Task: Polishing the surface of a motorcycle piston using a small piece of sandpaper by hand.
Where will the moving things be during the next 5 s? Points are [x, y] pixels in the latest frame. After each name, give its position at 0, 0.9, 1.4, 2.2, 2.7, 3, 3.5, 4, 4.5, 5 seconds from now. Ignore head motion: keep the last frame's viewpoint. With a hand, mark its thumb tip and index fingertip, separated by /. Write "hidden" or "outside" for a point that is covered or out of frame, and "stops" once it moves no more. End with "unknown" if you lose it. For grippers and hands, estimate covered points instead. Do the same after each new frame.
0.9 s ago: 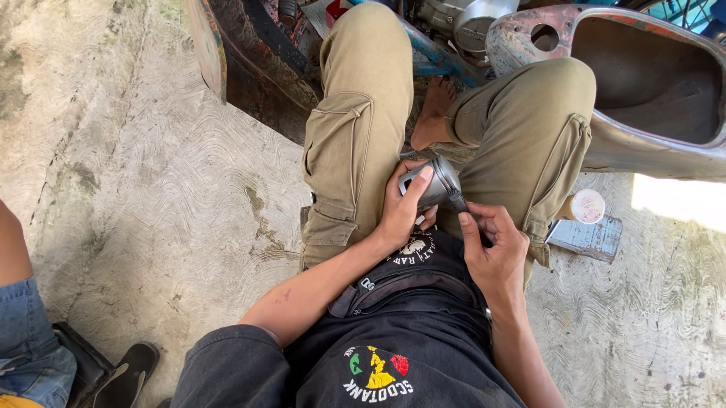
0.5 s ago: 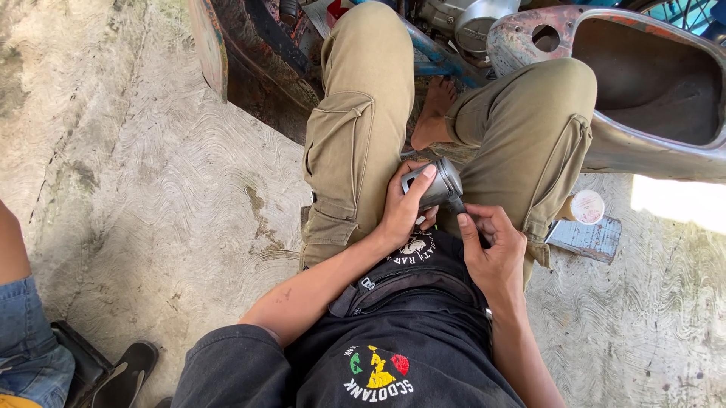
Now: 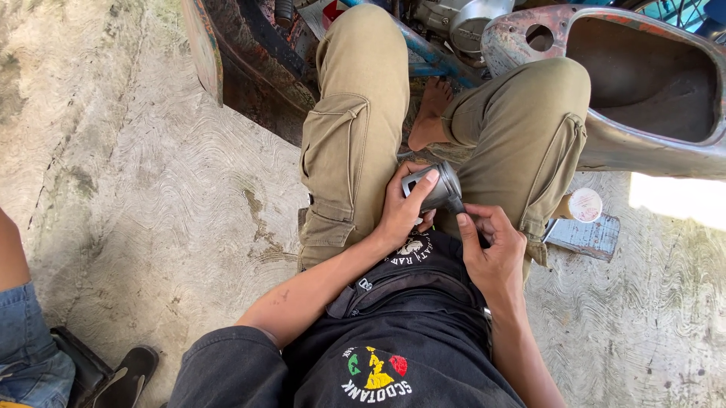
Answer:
left hand: [431, 175]/[432, 173] [433, 177]/[428, 171] [429, 174]/[428, 169] [443, 185]/[432, 168] [448, 184]/[433, 168] [451, 187]/[434, 171] [453, 188]/[437, 170] [448, 185]/[434, 170] stops

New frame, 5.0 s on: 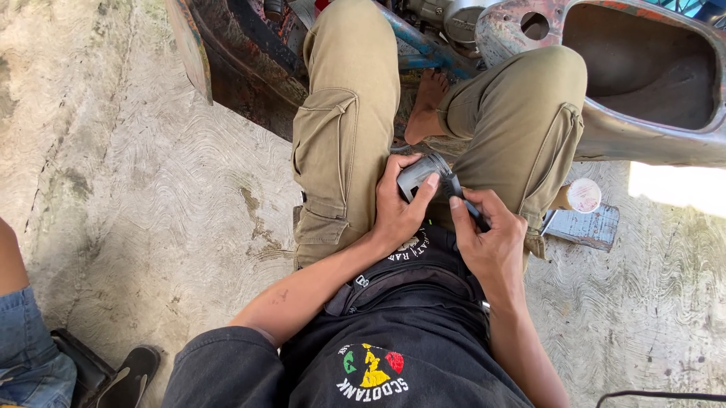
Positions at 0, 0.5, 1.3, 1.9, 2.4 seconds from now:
right hand: [459, 198]/[457, 198] [474, 207]/[478, 191] [460, 207]/[461, 200] stops

